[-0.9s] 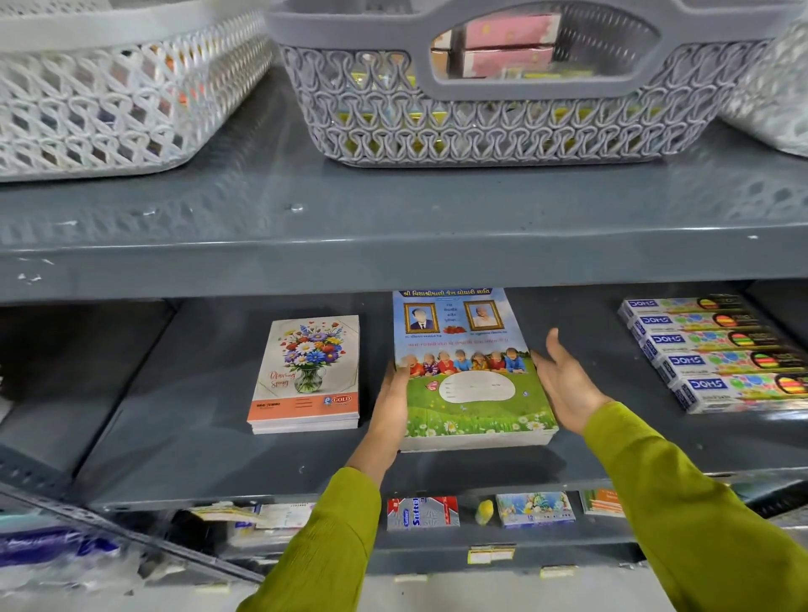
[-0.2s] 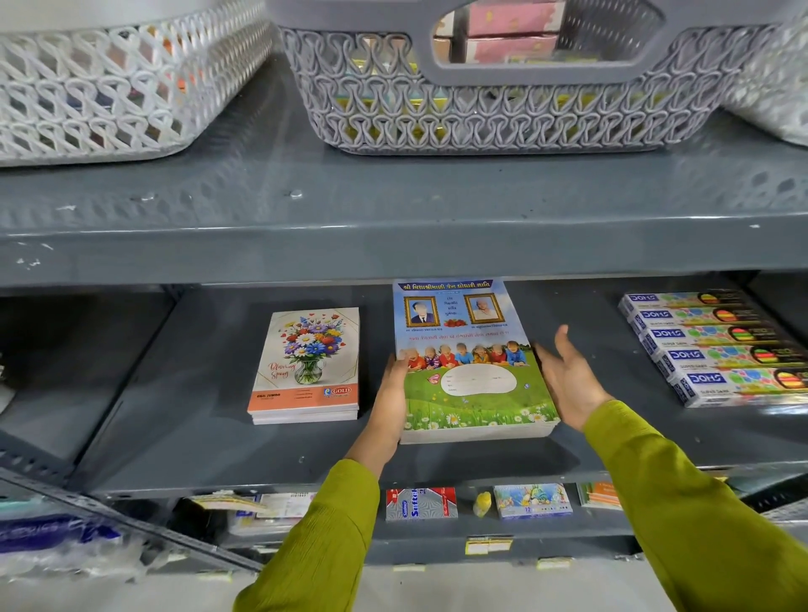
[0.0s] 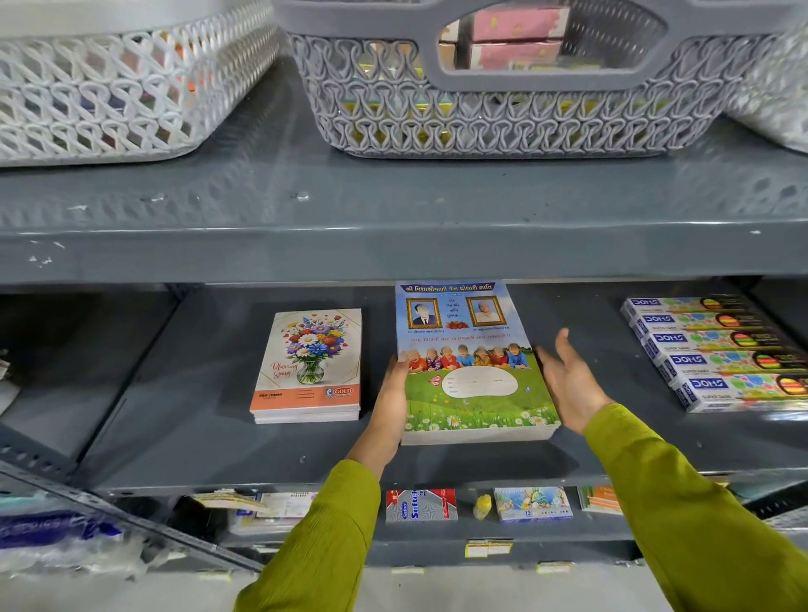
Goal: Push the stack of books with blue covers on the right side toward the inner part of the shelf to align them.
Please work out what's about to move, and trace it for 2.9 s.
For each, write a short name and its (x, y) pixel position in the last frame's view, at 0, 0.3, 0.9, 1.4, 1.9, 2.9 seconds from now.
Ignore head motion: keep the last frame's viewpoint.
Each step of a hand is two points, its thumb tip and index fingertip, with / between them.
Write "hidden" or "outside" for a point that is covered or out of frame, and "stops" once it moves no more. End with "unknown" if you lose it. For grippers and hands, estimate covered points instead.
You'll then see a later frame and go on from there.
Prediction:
left hand: (409, 355)/(424, 359) (408, 356)/(422, 360) (218, 360)/(243, 356) (249, 351)/(289, 365) (250, 316)/(293, 343) (409, 358)/(393, 364)
right hand: (557, 330)/(511, 347) (556, 331)/(512, 347) (373, 357)/(376, 335) (343, 352)/(346, 366) (354, 308)/(334, 324) (521, 323)/(514, 336)

